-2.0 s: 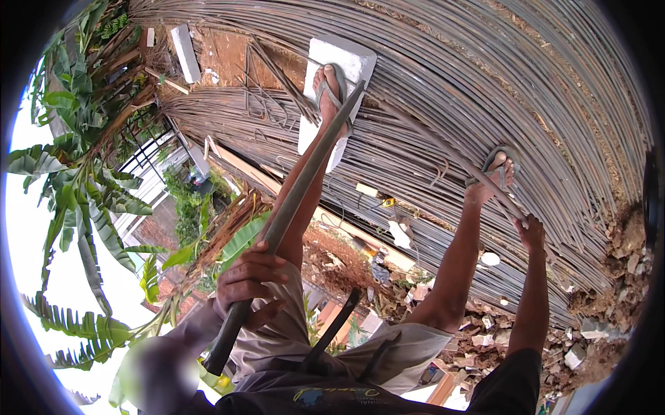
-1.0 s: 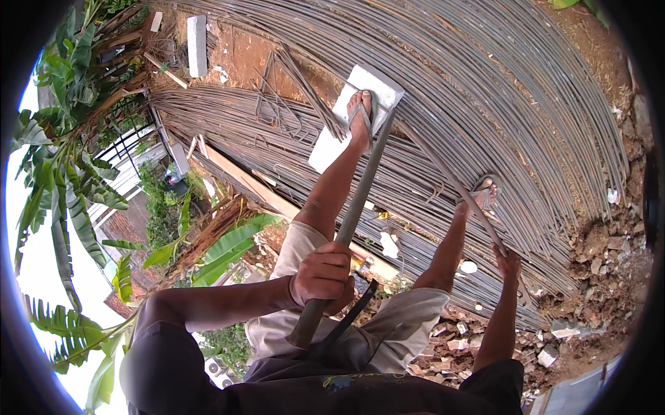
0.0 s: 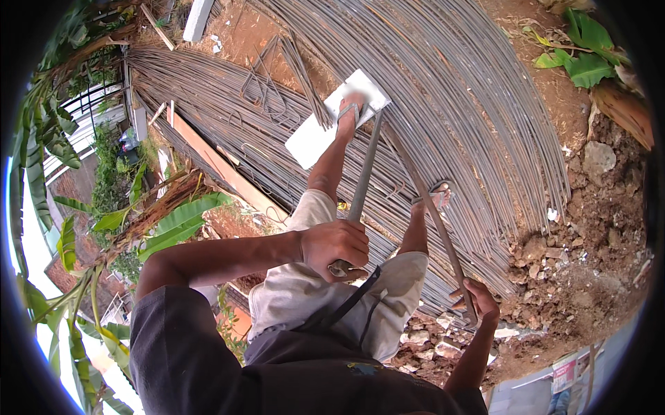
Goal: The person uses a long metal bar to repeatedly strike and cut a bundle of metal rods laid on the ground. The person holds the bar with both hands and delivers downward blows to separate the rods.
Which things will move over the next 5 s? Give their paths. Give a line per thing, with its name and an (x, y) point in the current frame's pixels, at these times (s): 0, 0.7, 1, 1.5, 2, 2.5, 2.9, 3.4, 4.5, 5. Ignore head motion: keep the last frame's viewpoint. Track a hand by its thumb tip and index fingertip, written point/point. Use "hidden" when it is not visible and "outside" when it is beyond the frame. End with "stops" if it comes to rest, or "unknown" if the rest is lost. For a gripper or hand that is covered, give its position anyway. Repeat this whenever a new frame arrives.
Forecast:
grey metal pipe lever: (363, 185) (379, 168) (385, 156) (378, 166) (393, 158) (346, 174) (342, 193) (330, 194) (294, 191) (298, 180)
rusty rebar bending bar: (434, 215) (420, 206) (411, 223) (412, 251) (342, 181) (340, 211) (319, 228) (310, 231) (240, 233) (242, 126)
left hand: (358, 273)/(349, 264) (401, 281)/(402, 265) (426, 270)/(431, 254) (417, 247)/(420, 235) (437, 253)/(443, 243) (386, 262)/(400, 221) (346, 315)/(363, 242) (346, 320)/(332, 250) (233, 210)/(242, 226) (197, 71)/(200, 79)
right hand: (468, 280)/(458, 283) (442, 298)/(446, 308) (418, 287)/(413, 294) (443, 302)/(416, 286) (360, 288)/(339, 262) (363, 256)/(355, 252) (369, 236)/(380, 224) (358, 231)/(358, 227) (283, 173)/(294, 193) (291, 158)/(303, 186)

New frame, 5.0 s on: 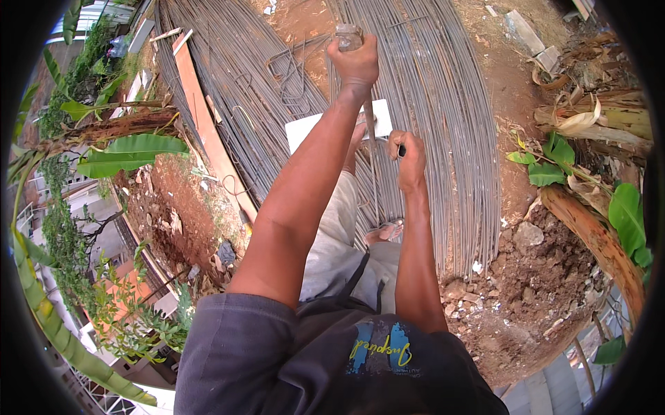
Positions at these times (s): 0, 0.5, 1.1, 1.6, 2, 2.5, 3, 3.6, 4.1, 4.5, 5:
grey metal pipe lever: (396, 148) (377, 136) (423, 171) (449, 243) (431, 205) (434, 210) (433, 213) (435, 215) (436, 217) (430, 209) (431, 212)
rusty rebar bending bar: (366, 93) (346, 82) (328, 177) (425, 247) (436, 226) (427, 223) (426, 230) (428, 233) (431, 234) (423, 223) (426, 228)
short rebar piece: (368, 109) (368, 109) (368, 109) (368, 109) (368, 109) (361, 122) (348, 99) (294, 93) (293, 83) (293, 83) hidden
short rebar piece: hidden hidden hidden hidden hidden hidden hidden hidden (334, 100) (348, 107) (373, 137)
left hand: (368, 38)/(363, 43) (335, 40)/(332, 47) (269, 205)/(257, 209) (453, 261)/(436, 251) (454, 255)/(452, 224) (368, 146)/(352, 145) (350, 117)/(352, 121) (302, 98)/(299, 101) (336, 105)/(332, 106) (353, 121)/(353, 122) (381, 163)/(378, 163)
right hand: (402, 133)/(395, 153) (385, 128)/(383, 145) (451, 190)/(443, 202) (432, 246)/(445, 241) (455, 233)/(448, 235) (460, 254)/(471, 260) (455, 262)/(467, 264) (460, 265)/(471, 268) (462, 272)/(478, 270) (445, 250)/(459, 255) (446, 255)/(458, 262)

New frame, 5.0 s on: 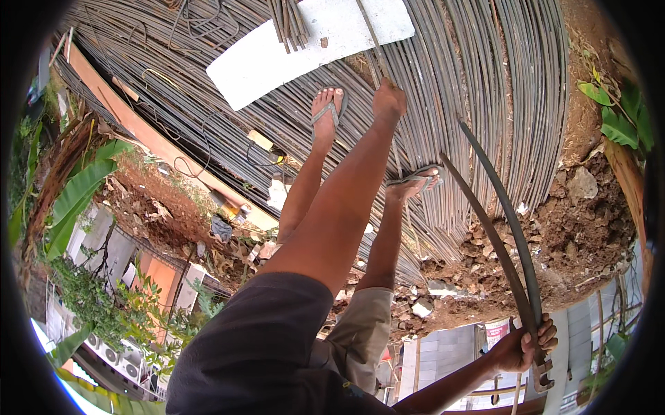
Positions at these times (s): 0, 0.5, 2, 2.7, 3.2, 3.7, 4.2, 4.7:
grey metal pipe lever: (513, 220) (519, 258) (231, 153) (354, 204) (455, 226) (428, 188) (511, 266) (537, 300)
rusty rebar bending bar: (503, 254) (503, 284) (492, 296) (506, 307) (503, 291) (507, 289) (499, 288) (471, 275)
short rebar piece: (376, 44) (368, 37) (357, 16) stops
left hand: (396, 86)/(390, 84) (407, 98)/(394, 84) (289, 75)/(278, 127) (340, 102)/(334, 172) (464, 189)/(394, 215) (159, 69)/(306, 197) (582, 260)/(481, 261) (547, 293)/(526, 307)
right hand: (530, 339)/(540, 346) (522, 334)/(525, 342) (505, 332)/(503, 322) (515, 323)/(512, 320) (508, 310)/(502, 309) (512, 312)/(504, 311) (509, 300)/(499, 301) (491, 310)/(479, 318)

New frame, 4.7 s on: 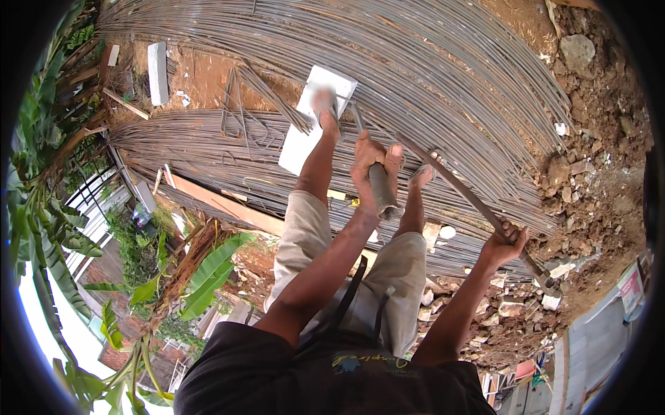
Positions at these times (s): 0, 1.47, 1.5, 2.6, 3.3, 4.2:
grey metal pipe lever: (369, 154) (343, 151) (341, 151) (395, 161) (391, 166) (362, 171)
rusty rebar bending bar: (475, 201) (462, 202) (462, 202) (446, 174) (432, 160) (429, 163)
left hand: (400, 147)/(385, 164) (340, 146)/(336, 163) (335, 145)/(332, 162) (418, 185)/(407, 190) (403, 198)/(380, 183) (382, 208)/(373, 221)
right hand: (527, 229)/(514, 241) (517, 241)/(507, 252) (517, 241)/(507, 251) (498, 206)/(492, 206) (487, 186)/(480, 188) (492, 205)/(488, 207)

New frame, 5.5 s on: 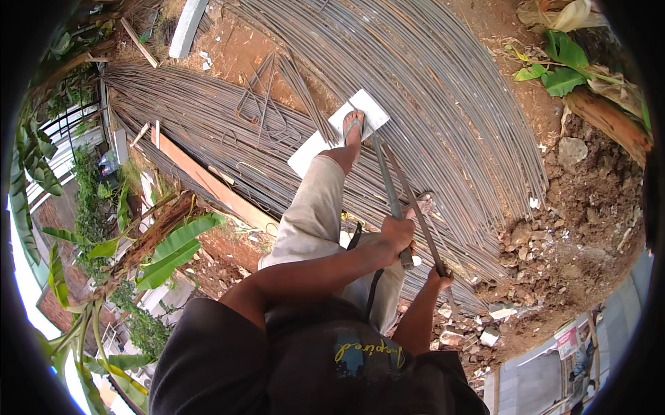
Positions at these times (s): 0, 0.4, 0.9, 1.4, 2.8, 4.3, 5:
grey metal pipe lever: (392, 195) (384, 202) (393, 191) (421, 182) (405, 196) (320, 171) (395, 195)
rusty rebar bending bar: (421, 220) (421, 220) (441, 199) (430, 211) (459, 237) (372, 207) (429, 249)
left hand: (412, 224)/(412, 230) (397, 250)/(392, 250) (413, 239)/(408, 234) (455, 205)/(448, 208) (418, 187)/(416, 174) (341, 175)/(344, 187) (419, 208)/(418, 197)
right hand: (453, 274)/(449, 272) (450, 269)/(446, 269) (488, 254)/(484, 249) (472, 261)/(467, 257) (459, 285)/(472, 265) (395, 249)/(402, 262) (437, 288)/(433, 274)

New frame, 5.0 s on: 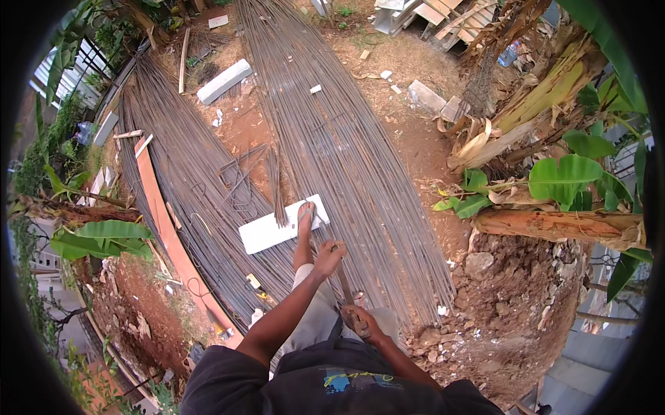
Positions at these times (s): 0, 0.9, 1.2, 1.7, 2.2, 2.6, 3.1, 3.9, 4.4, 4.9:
grey metal pipe lever: (328, 241) (305, 240) (311, 248) (311, 255) (304, 247) (305, 265) (324, 236) (320, 223) (321, 221) (335, 245)
rusty rebar bending bar: (345, 285) (350, 286) (351, 288) (352, 286) (356, 283) (361, 285) stops
left hand: (343, 252)/(343, 247) (292, 252)/(297, 243) (297, 269)/(298, 262) (291, 270)/(295, 274) (281, 260)/(281, 263) (296, 268)/(298, 264) (313, 240)/(316, 240) (314, 225)/(313, 227) (315, 225)/(311, 226) (339, 264)/(330, 262)
right hand: (349, 322)/(347, 307) (353, 330)/(353, 311) (352, 331)/(355, 311) (358, 325)/(356, 312) (356, 321)/(360, 310) (369, 319)/(370, 314) stops

